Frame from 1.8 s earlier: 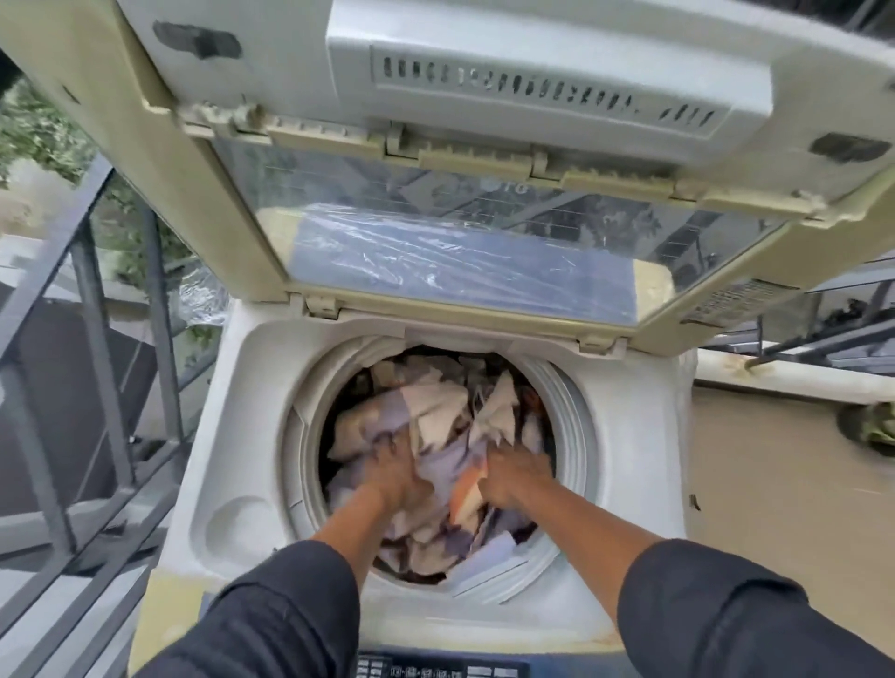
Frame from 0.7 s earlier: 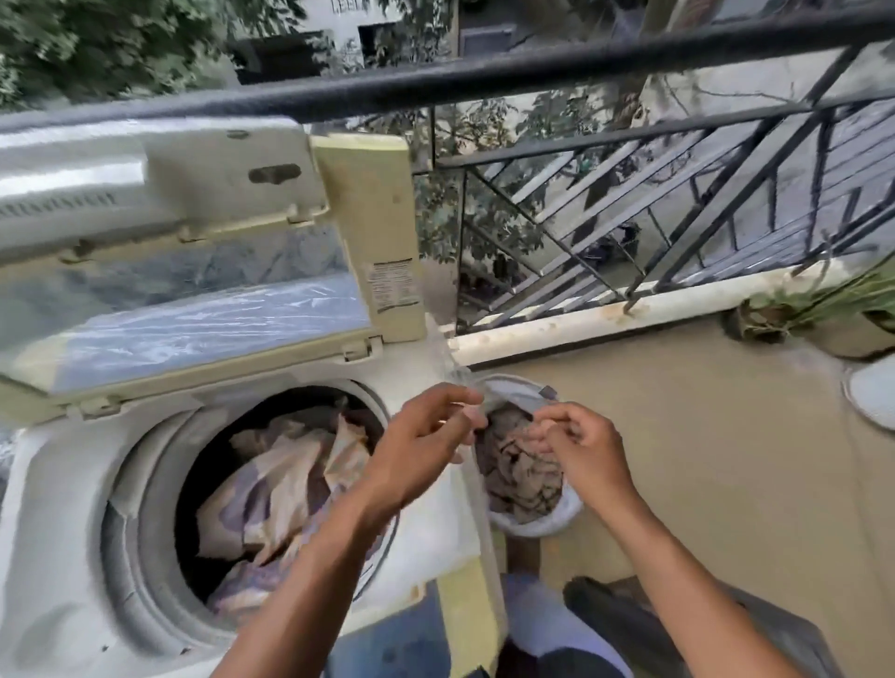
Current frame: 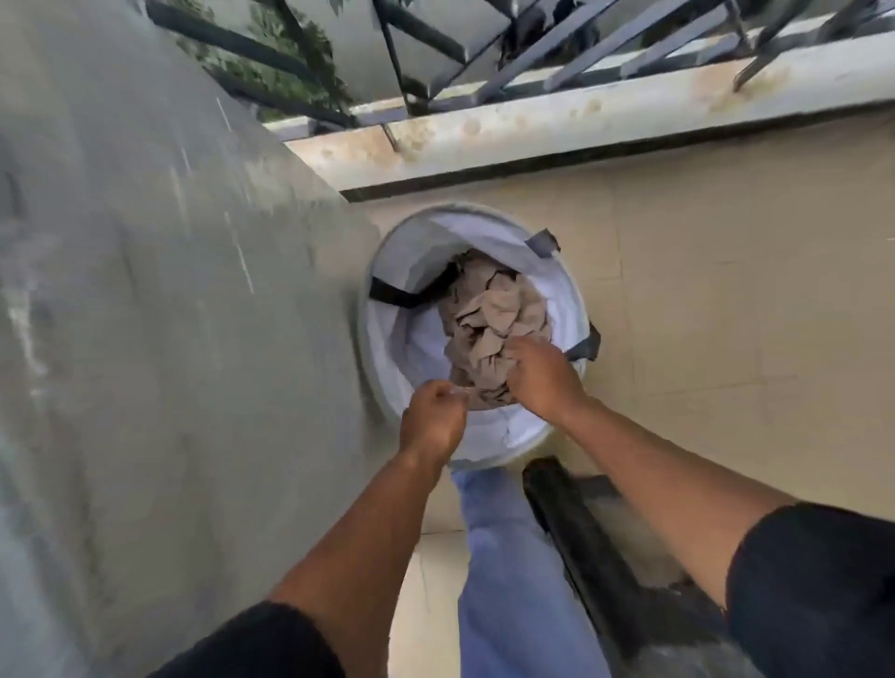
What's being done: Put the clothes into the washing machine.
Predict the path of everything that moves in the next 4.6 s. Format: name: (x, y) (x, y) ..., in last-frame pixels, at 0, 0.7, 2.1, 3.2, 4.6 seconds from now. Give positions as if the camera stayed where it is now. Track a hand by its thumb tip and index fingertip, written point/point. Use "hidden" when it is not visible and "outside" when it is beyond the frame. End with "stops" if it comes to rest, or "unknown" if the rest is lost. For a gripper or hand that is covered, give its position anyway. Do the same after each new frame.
left hand: (461, 393)/(469, 394) (469, 375)/(442, 353) unknown
right hand: (513, 371)/(510, 360) (484, 323)/(467, 325) unknown

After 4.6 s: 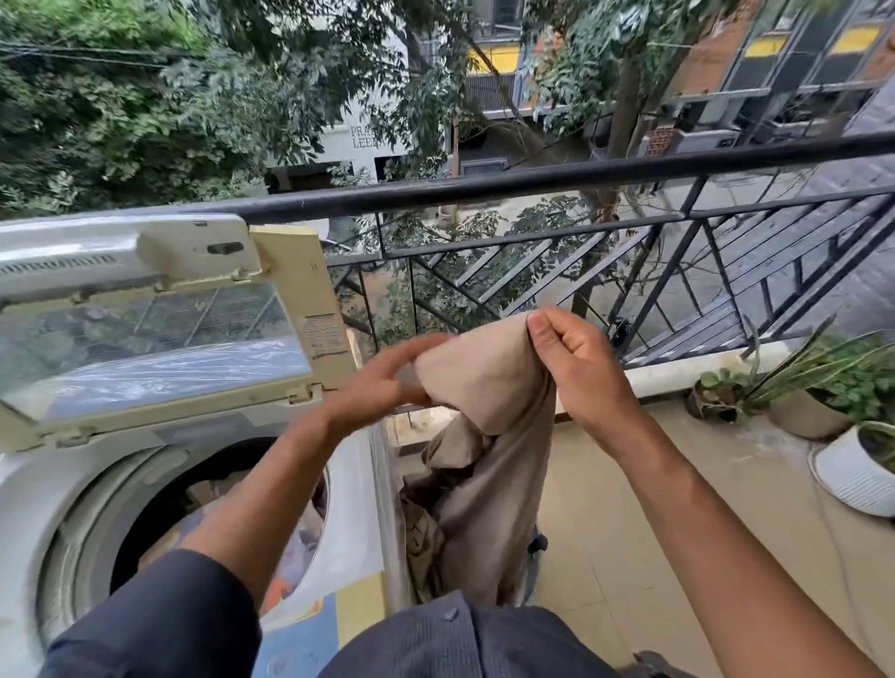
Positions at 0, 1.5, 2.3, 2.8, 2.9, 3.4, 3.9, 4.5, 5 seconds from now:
beige cloth: (487, 454) (470, 401) (481, 419) (442, 420) (442, 418) (433, 376) (449, 426) (445, 413) (431, 357)
left hand: (431, 395)/(452, 342) (443, 207)/(461, 234) (354, 376)/(352, 357) (449, 359)/(463, 304) (434, 336)/(450, 327) (414, 257)/(405, 266) (405, 355)/(394, 312) (439, 336)/(437, 321) (417, 251)/(428, 218)
right hand: (527, 317)/(532, 355) (501, 420)/(535, 353) (593, 325)/(566, 310) (460, 279)/(452, 299) (459, 284)/(438, 296) (460, 466)/(478, 456) (556, 355)/(559, 374) (474, 359)/(473, 326) (468, 453)/(492, 471)

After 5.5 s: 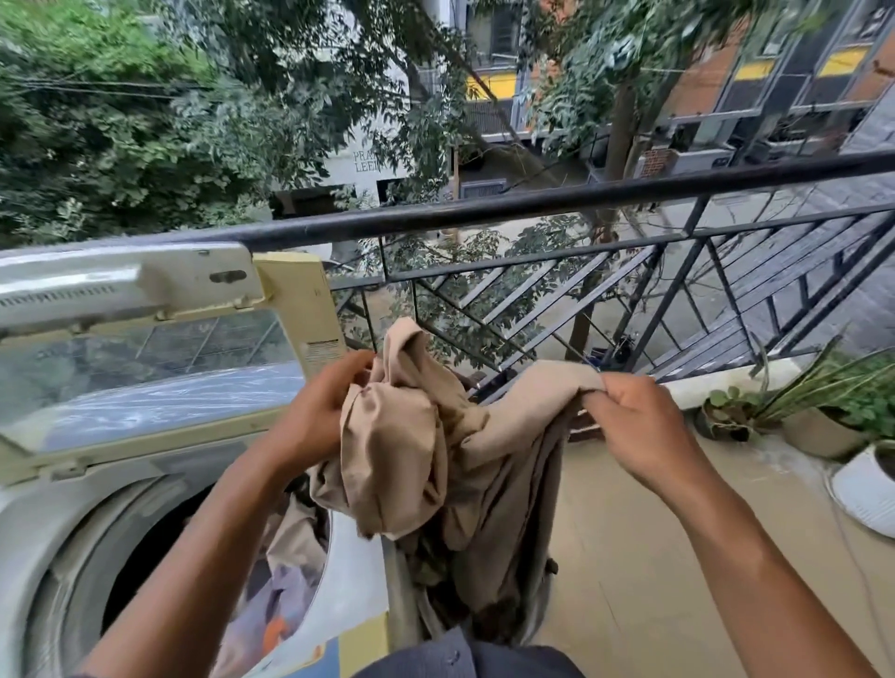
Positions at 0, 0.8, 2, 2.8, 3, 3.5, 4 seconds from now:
beige cloth: (454, 461) (463, 475) (490, 471) (461, 476) (465, 455) (465, 466) (442, 447)
left hand: (393, 399)/(393, 379) (469, 385)/(464, 353) (471, 436)/(460, 352) (434, 401)/(432, 352) (409, 384)/(395, 326) (374, 411)/(370, 358) (371, 351)/(373, 329)
right hand: (580, 394)/(596, 421) (505, 407)/(488, 374) (500, 369)/(482, 346) (556, 442)/(546, 451) (572, 365)/(563, 396) (621, 373)/(603, 362) (546, 337)/(565, 376)

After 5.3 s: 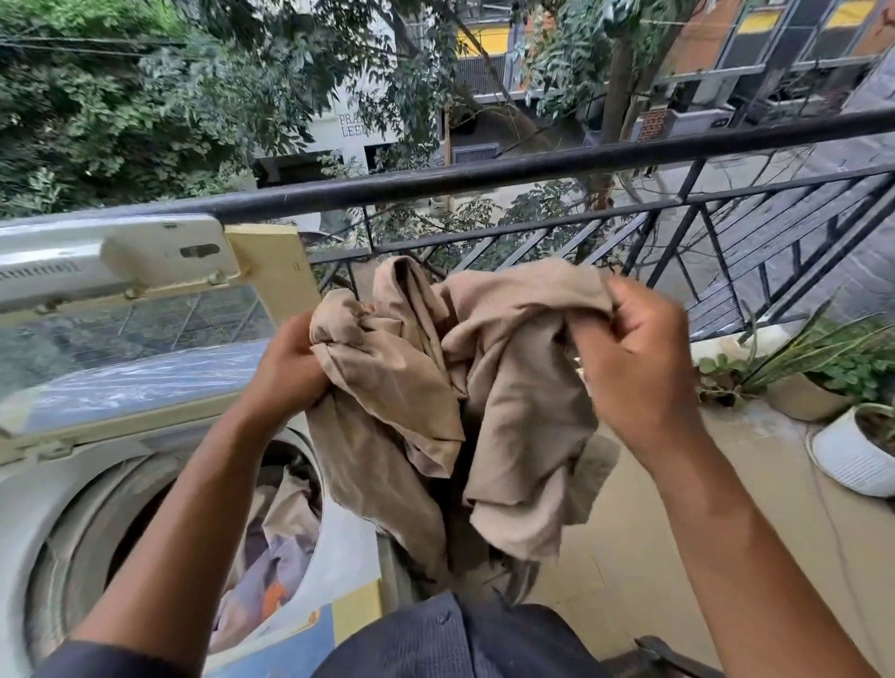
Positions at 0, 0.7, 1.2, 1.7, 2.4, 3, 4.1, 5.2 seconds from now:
beige cloth: (459, 412) (456, 448) (432, 414) (457, 435) (458, 435) (431, 393) (462, 424) (481, 410)
left hand: (369, 348)/(392, 328) (421, 380)/(431, 317) (397, 334)/(395, 308) (407, 377)/(414, 340) (421, 369)/(429, 340) (399, 325)/(410, 296) (436, 365)/(422, 304) (407, 371)/(401, 330)
right hand: (572, 305)/(553, 308) (474, 337)/(451, 332) (498, 461)/(486, 410) (572, 348)/(535, 333) (498, 383)/(485, 337) (524, 427)/(531, 451) (479, 315)/(462, 331) (601, 294)/(576, 283)

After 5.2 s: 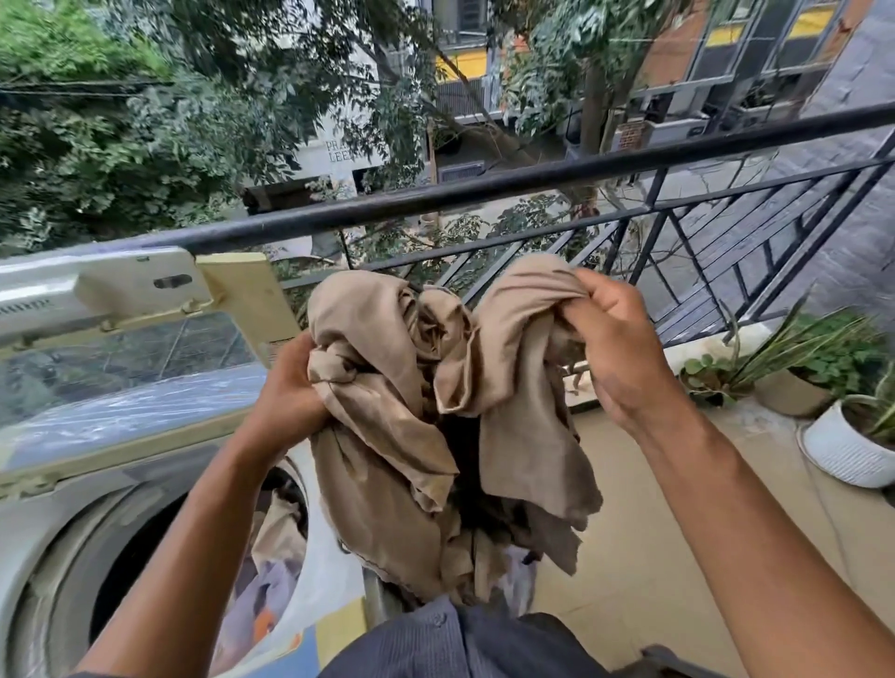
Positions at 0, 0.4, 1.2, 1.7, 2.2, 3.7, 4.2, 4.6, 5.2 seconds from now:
beige cloth: (445, 419) (435, 431) (431, 423) (434, 413) (423, 397) (437, 428) (464, 422) (444, 406) (423, 421)
left hand: (372, 385)/(367, 347) (430, 385)/(419, 330) (394, 355)/(411, 317) (425, 385)/(403, 302) (396, 343)/(395, 285) (435, 385)/(445, 322) (456, 362)/(448, 310) (388, 345)/(383, 306) (394, 360)/(407, 321)
right hand: (551, 302)/(526, 293) (427, 327)/(394, 311) (481, 346)/(465, 360) (428, 299)/(405, 289) (501, 399)/(494, 372) (433, 332)/(409, 319) (448, 319)/(432, 302) (532, 418)/(519, 381) (513, 424)/(513, 434)

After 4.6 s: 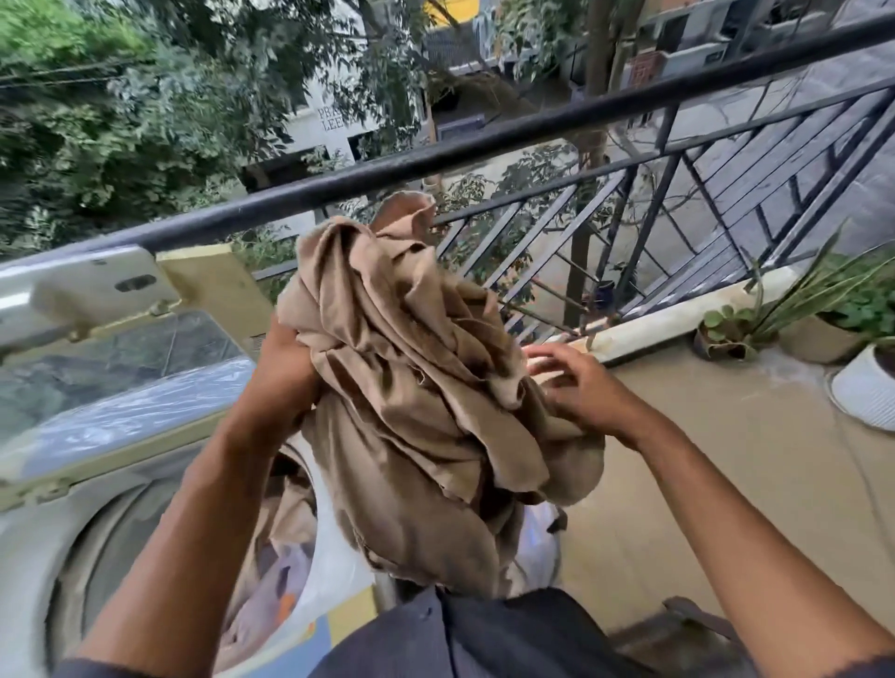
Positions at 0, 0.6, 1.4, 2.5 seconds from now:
beige cloth: (431, 398) (416, 410) (420, 418) (426, 413)
left hand: (364, 339)/(357, 294) (372, 354)/(382, 310) (412, 376)/(402, 299) (374, 387)/(378, 310)
right hand: (534, 397)/(518, 359) (515, 402)/(518, 411) (418, 345)/(387, 298) (547, 361)/(554, 358)

